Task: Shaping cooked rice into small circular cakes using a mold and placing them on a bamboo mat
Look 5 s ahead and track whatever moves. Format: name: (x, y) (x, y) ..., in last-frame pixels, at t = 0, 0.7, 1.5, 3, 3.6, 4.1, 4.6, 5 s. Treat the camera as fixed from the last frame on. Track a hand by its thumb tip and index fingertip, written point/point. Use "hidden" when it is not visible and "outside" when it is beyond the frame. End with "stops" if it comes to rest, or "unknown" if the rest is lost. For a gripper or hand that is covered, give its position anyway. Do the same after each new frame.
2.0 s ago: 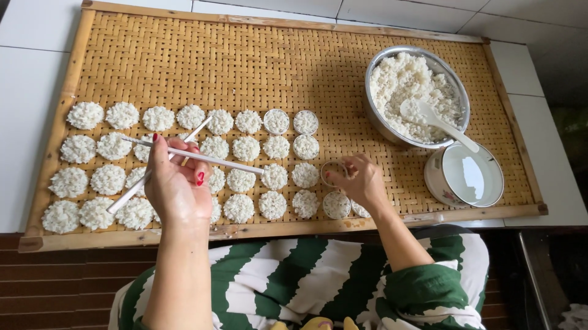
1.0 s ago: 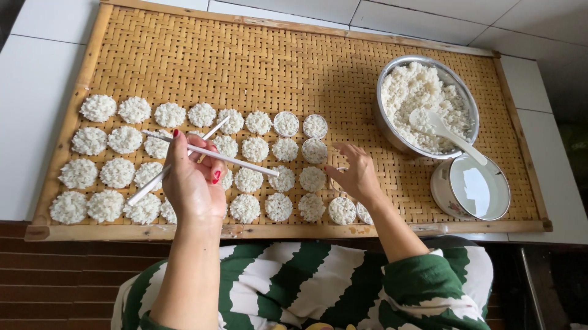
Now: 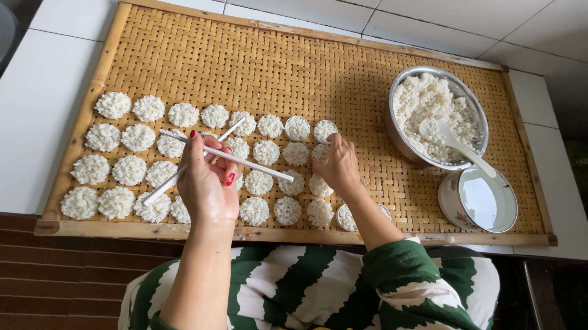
white plastic rice paddle: (453, 142) (453, 142) (453, 142) (446, 140) (434, 144) (443, 145) (430, 132) (443, 145)
white chopstick: (227, 155) (225, 154) (247, 154) (390, 152) stops
white chopstick: (195, 161) (193, 160) (218, 157) (374, 143) (373, 147) stops
small white ring mold: (322, 154) (335, 144) (380, 184) stops
left hand: (190, 134)/(212, 146) (189, 133)/(212, 146) (215, 130)/(235, 146) (392, 133)/(385, 131) (394, 139)/(390, 137) stops
right hand: (314, 160)/(328, 141) (324, 144)/(344, 131) (368, 195)/(382, 171) (460, 152)/(452, 141) (448, 155)/(436, 142) (462, 157)/(449, 144) (446, 142)/(437, 132) (462, 155)/(450, 142)

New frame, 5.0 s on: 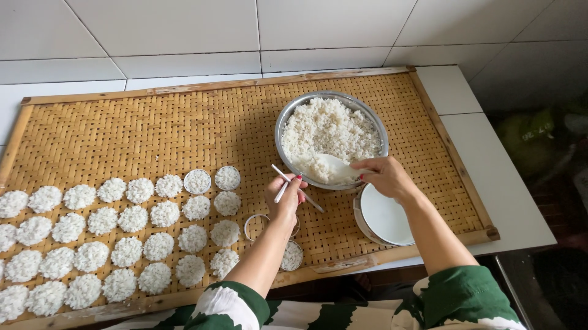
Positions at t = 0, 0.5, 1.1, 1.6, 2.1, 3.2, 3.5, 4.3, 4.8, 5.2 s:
white plastic rice paddle: (345, 171) (353, 162) (308, 203) (278, 217) (278, 215) (282, 210) (294, 200) (334, 154) (326, 160) (334, 168)
white chopstick: (298, 188) (295, 189) (198, 228) (221, 235) (237, 236) (247, 232) (239, 231) (299, 182) stops
white chopstick: (282, 191) (279, 186) (176, 246) (206, 251) (227, 248) (237, 246) (230, 244) (280, 172) (276, 174) (276, 175)
left hand: (298, 177)/(297, 176) (295, 177)/(295, 176) (187, 217)/(204, 213) (217, 239)/(227, 232) (238, 237)/(245, 234) (246, 236)/(253, 234) (241, 233)/(247, 230) (292, 166)/(291, 163) stops
right hand: (363, 177)/(350, 166) (370, 176)/(363, 164) (331, 215)/(317, 201) (302, 222)/(285, 216) (302, 221)/(289, 214) (305, 219)/(293, 208) (318, 210)/(306, 198) (350, 161)/(342, 154) (342, 164)/(330, 158) (352, 175)/(340, 163)

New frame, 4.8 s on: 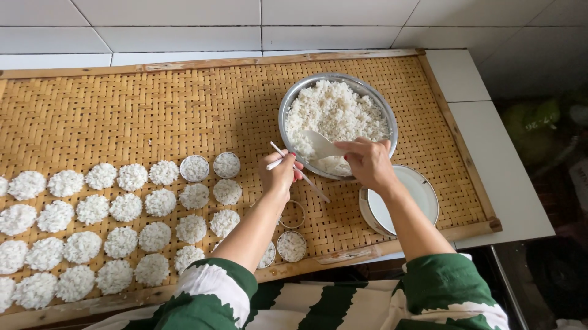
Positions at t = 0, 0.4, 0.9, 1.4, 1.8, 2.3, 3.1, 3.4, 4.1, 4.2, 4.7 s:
white plastic rice paddle: (332, 148) (339, 157) (337, 170) (312, 207) (314, 203) (338, 168) (360, 158) stops
white chopstick: (300, 172) (300, 173) (239, 174) (271, 209) (275, 215) (256, 207) (259, 232) (331, 220) (289, 252) (291, 252) (294, 233)
white chopstick: (277, 162) (277, 163) (209, 183) (257, 224) (266, 226) (241, 222) (212, 255) (215, 257) (243, 253) stops
left hand: (292, 156)/(290, 153) (292, 158)/(290, 154) (217, 154)/(232, 150) (268, 208)/(276, 190) (277, 212)/(284, 194) (249, 203)/(258, 185) (214, 233)/(233, 208) (228, 234)/(246, 231) (253, 240)/(252, 238) stops
right hand: (348, 153)/(335, 147) (358, 165)/(345, 152) (365, 179)/(352, 167) (333, 212)/(322, 205) (336, 212)/(324, 204) (365, 177)/(354, 167) (293, 227)/(281, 201) (352, 218)/(335, 214) (293, 263)/(284, 253) (293, 262)/(286, 253) (296, 240)/(289, 235)

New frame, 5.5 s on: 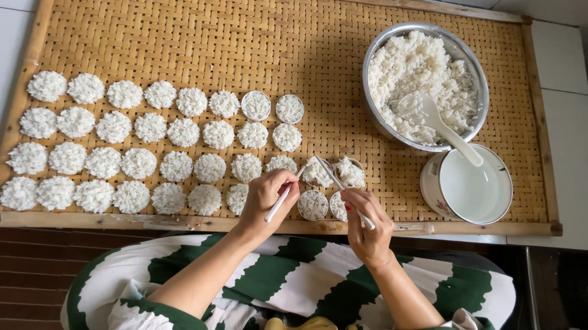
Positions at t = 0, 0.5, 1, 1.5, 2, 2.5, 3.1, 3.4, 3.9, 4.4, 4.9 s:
white chopstick: (345, 193) (336, 196) (336, 205) (337, 197) (340, 201) (339, 196) (344, 212) (371, 217) (374, 211) (355, 203) (360, 208)
white chopstick: (286, 193) (287, 192) (285, 192) (286, 193) (285, 194) (287, 195) (289, 197) (288, 201) (295, 206) (294, 206) (291, 204)
left hand: (296, 182)/(299, 183) (296, 183)/(300, 183) (295, 186)/(297, 183) (295, 184)/(298, 186) (296, 185)/(298, 187) (298, 185)/(300, 189) (301, 186)/(302, 193) (303, 187)/(302, 193) (308, 196)/(308, 204) (307, 196)/(305, 204) (305, 193)/(305, 198)
right hand: (349, 200)/(339, 195) (340, 205)/(332, 199) (340, 215)/(336, 207) (342, 206)/(334, 201) (345, 208)/(334, 203) (341, 203)/(333, 199) (348, 219)/(338, 214) (378, 217)/(364, 217) (383, 211)/(366, 211) (362, 204)/(349, 206) (369, 212)/(356, 211)

